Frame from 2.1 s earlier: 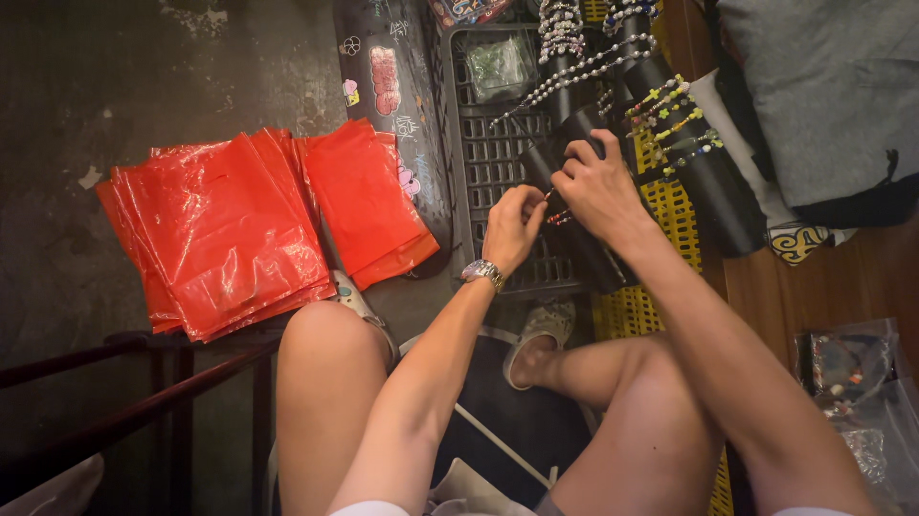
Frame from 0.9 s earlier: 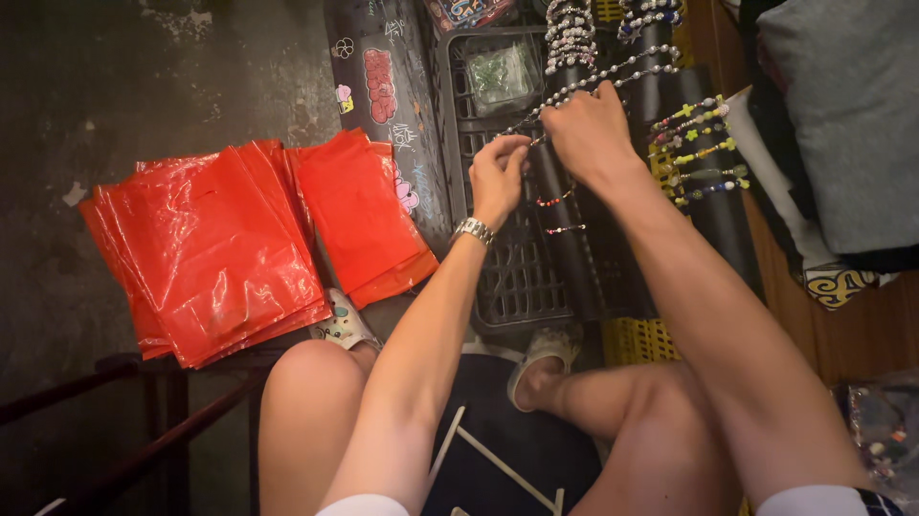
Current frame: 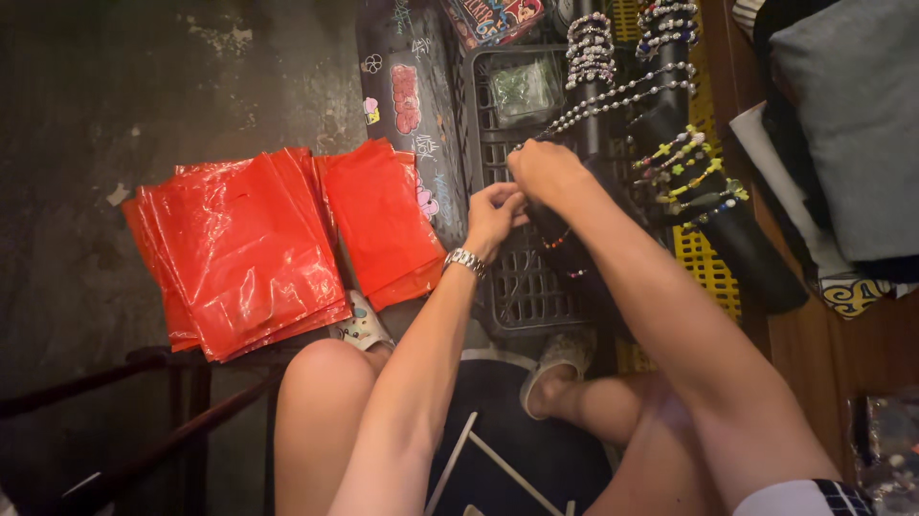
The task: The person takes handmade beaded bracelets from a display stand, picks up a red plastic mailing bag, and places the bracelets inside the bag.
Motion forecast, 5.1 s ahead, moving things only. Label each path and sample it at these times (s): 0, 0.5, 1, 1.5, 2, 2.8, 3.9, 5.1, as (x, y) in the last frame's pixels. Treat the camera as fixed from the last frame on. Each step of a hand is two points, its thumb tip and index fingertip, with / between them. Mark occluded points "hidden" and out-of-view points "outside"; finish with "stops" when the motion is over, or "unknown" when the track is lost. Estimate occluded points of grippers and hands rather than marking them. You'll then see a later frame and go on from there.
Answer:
orange and red beaded bracelets: (549, 229) (552, 222) (540, 200) (529, 214) (531, 206) (511, 197) (539, 235) (581, 271)
black tiered bracelet display stand: (632, 229) (640, 230) (640, 229) (656, 248) (664, 263) (709, 286) stops
left hand: (523, 194)/(522, 186) (524, 167)/(527, 158) (515, 153)/(519, 144) (490, 159)/(541, 176) (480, 169)/(539, 178) (507, 181)/(508, 174) (444, 203)/(552, 194) (579, 258)/(575, 251)
right hand: (522, 171)/(526, 177) (533, 145)/(537, 150) (542, 140)/(546, 147) (535, 187)/(538, 186) (541, 285)/(552, 242) (554, 254)/(573, 214) (535, 262)/(554, 255) (634, 221)/(608, 224)

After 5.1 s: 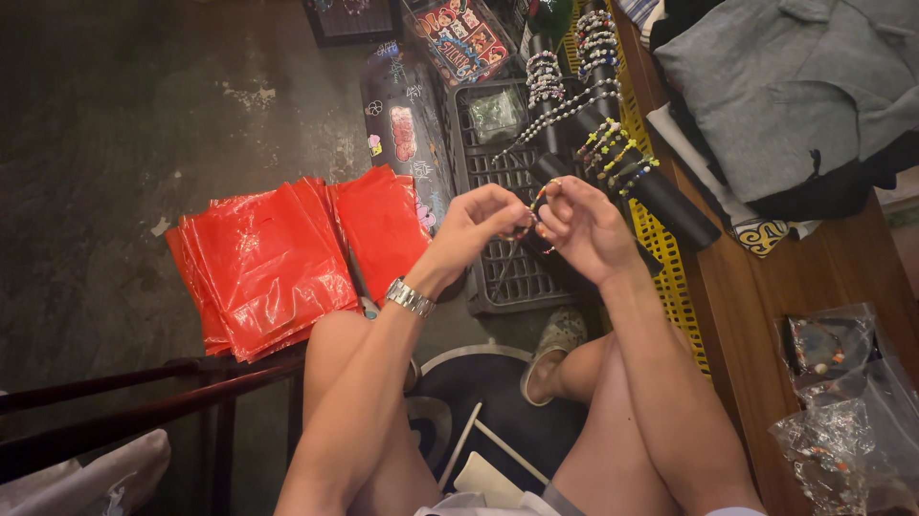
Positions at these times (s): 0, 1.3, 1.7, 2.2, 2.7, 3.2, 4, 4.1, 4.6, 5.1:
orange and red beaded bracelets: (531, 222) (519, 207) (518, 207) (527, 208) (517, 214) (515, 211) (508, 208) (509, 208) (513, 204) (516, 203)
left hand: (526, 209)/(524, 207) (508, 191)/(508, 193) (506, 188)/(507, 193) (512, 194)/(512, 198) (488, 210)/(507, 210) (501, 196)/(503, 194) (504, 187)/(512, 189) (506, 189)/(514, 192) (503, 187)/(510, 194) (497, 184)/(506, 189)
right hand: (565, 184)/(546, 186) (557, 194)/(543, 185) (551, 198)/(541, 193) (557, 185)/(552, 174) (542, 210)/(534, 195) (535, 204)/(530, 197) (517, 214)/(517, 201) (510, 216)/(512, 204) (515, 214)/(515, 204) (544, 185)/(532, 185)

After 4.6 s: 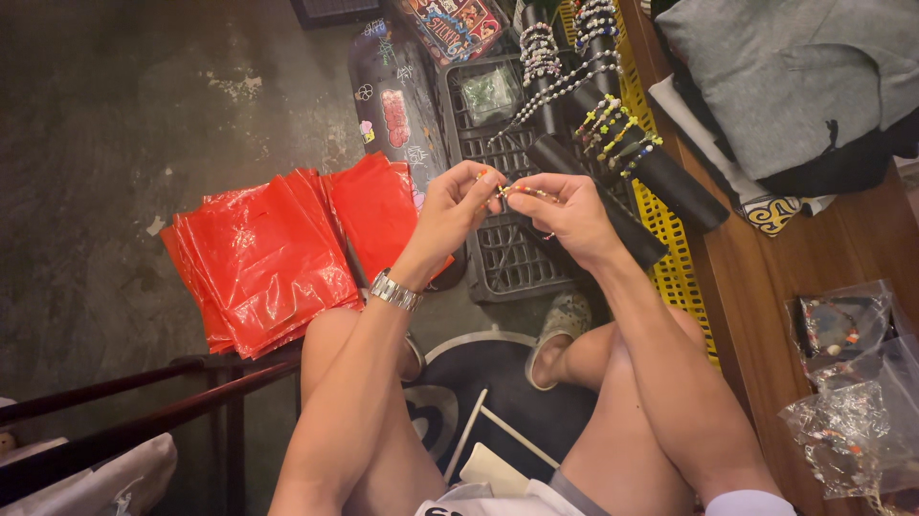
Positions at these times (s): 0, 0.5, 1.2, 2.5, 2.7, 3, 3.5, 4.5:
orange and red beaded bracelets: (507, 191) (510, 188) (524, 191) (523, 197) (518, 211) (523, 195) (521, 199) (493, 188)
left hand: (496, 173)/(504, 179) (489, 170)/(499, 175) (515, 189)/(513, 189) (511, 176)/(513, 176) (518, 184)/(516, 182) (498, 167)/(508, 173) (489, 162)/(502, 171) (475, 153)/(491, 160)
right hand: (509, 201)/(509, 191) (539, 168)/(527, 168) (550, 175)/(542, 149) (543, 181)/(533, 156) (540, 181)/(532, 167) (570, 158)/(540, 166) (606, 142)/(546, 161) (491, 223)/(496, 189)

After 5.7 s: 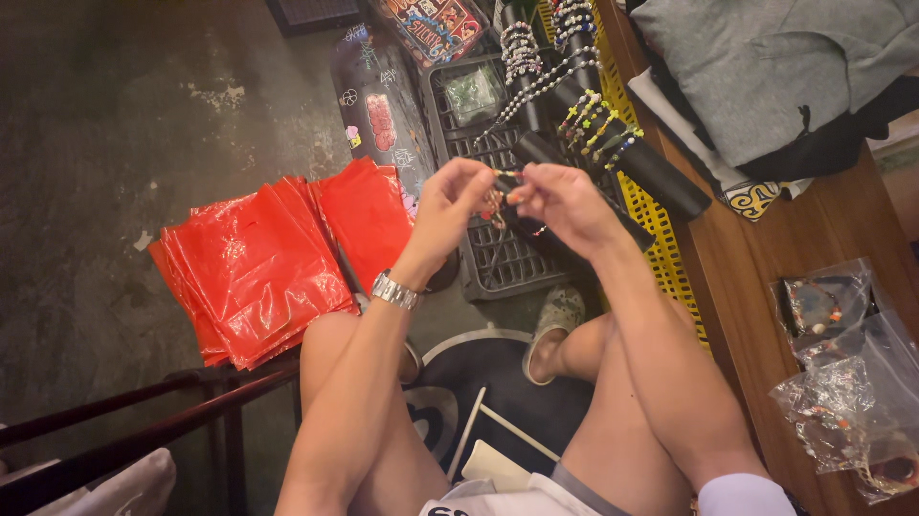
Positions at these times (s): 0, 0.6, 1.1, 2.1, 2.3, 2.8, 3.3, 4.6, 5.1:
orange and red beaded bracelets: (497, 195) (519, 218) (515, 212) (478, 194) (470, 191) (464, 185) (481, 180) (486, 161) (511, 189)
left hand: (494, 172)/(497, 172) (516, 195)/(502, 173) (494, 176)/(500, 184) (453, 156)/(465, 164) (445, 158)/(453, 159) (437, 157)/(445, 154) (434, 154)/(455, 132) (427, 152)/(444, 121) (522, 201)/(512, 139)
right hand: (526, 163)/(520, 185) (523, 183)/(507, 181) (533, 160)/(522, 174) (523, 173)/(507, 161) (542, 155)/(521, 153) (464, 216)/(475, 203) (502, 185)/(493, 189) (544, 160)/(519, 144) (524, 162)/(504, 152)

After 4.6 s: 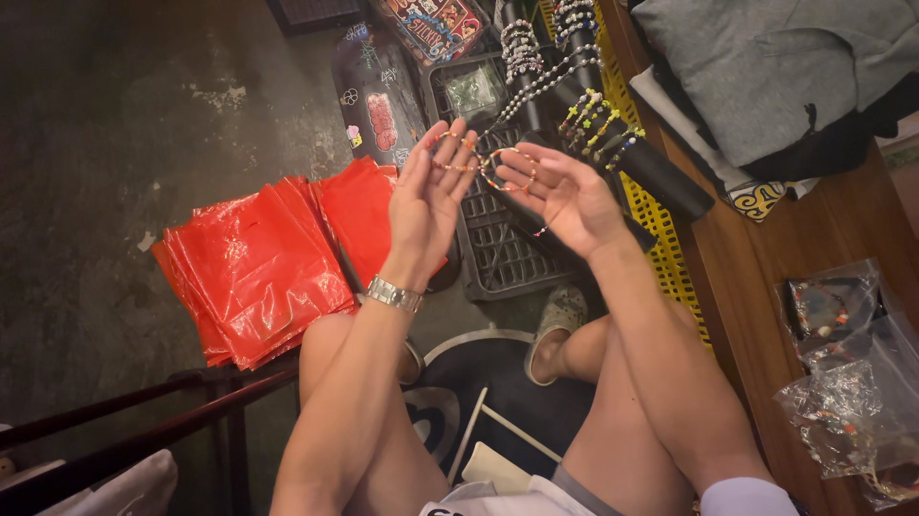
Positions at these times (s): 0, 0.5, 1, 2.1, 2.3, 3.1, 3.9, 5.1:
orange and red beaded bracelets: (485, 162) (511, 189) (497, 185) (495, 170) (508, 171) (481, 175) (510, 169) (457, 195)
left hand: (426, 153)/(443, 122) (522, 202)/(511, 139) (481, 170)/(486, 174) (462, 158)/(476, 159) (456, 160)/(487, 169) (470, 166)/(480, 133) (438, 152)/(472, 135) (420, 225)/(383, 224)
right hand: (544, 160)/(519, 144) (524, 162)/(504, 152) (513, 173)/(506, 161) (526, 167)/(515, 148) (505, 176)/(506, 153) (501, 180)/(499, 183) (530, 157)/(524, 169) (457, 191)/(457, 192)

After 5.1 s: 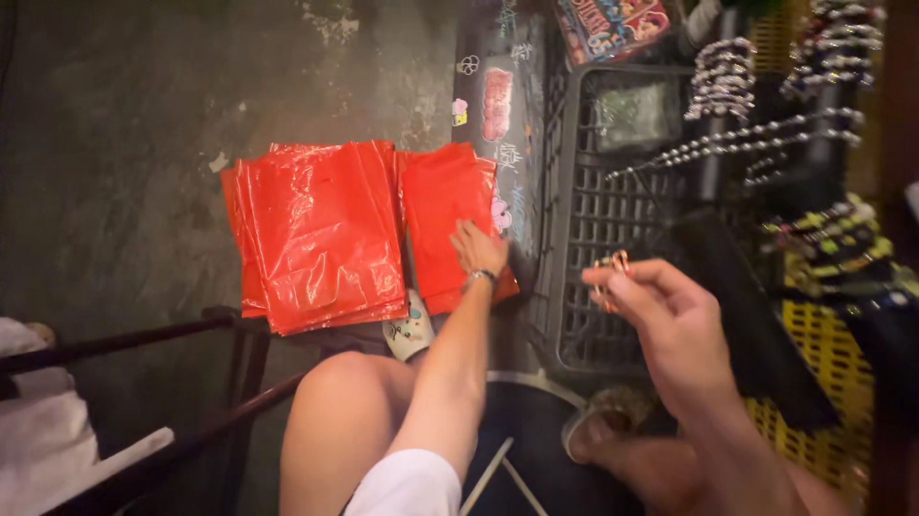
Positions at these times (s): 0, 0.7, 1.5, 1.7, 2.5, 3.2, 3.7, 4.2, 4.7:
orange and red beaded bracelets: (610, 280) (596, 274) (619, 264) (619, 263) (661, 286) (674, 290) (572, 292) hidden hidden
small red plastic bag: (449, 222) (449, 218) (467, 189) (499, 180) (608, 306) (567, 293) (554, 316) (571, 311) (557, 318)
left hand: (511, 238)/(470, 222) (488, 252)/(468, 240) (436, 200)/(439, 193) (453, 187)/(458, 181) (620, 348)/(539, 263) (518, 266)/(516, 263) (535, 280)/(535, 273) (534, 298)/(540, 288) (489, 265)/(492, 254)
right hand: (614, 277)/(611, 273) (601, 275)/(589, 279) (629, 246)/(620, 249) (635, 243)/(630, 249) (614, 281)/(635, 274) (662, 268)/(664, 271) (557, 263)/(553, 266) (530, 225)/(521, 234) (659, 256)/(640, 236)

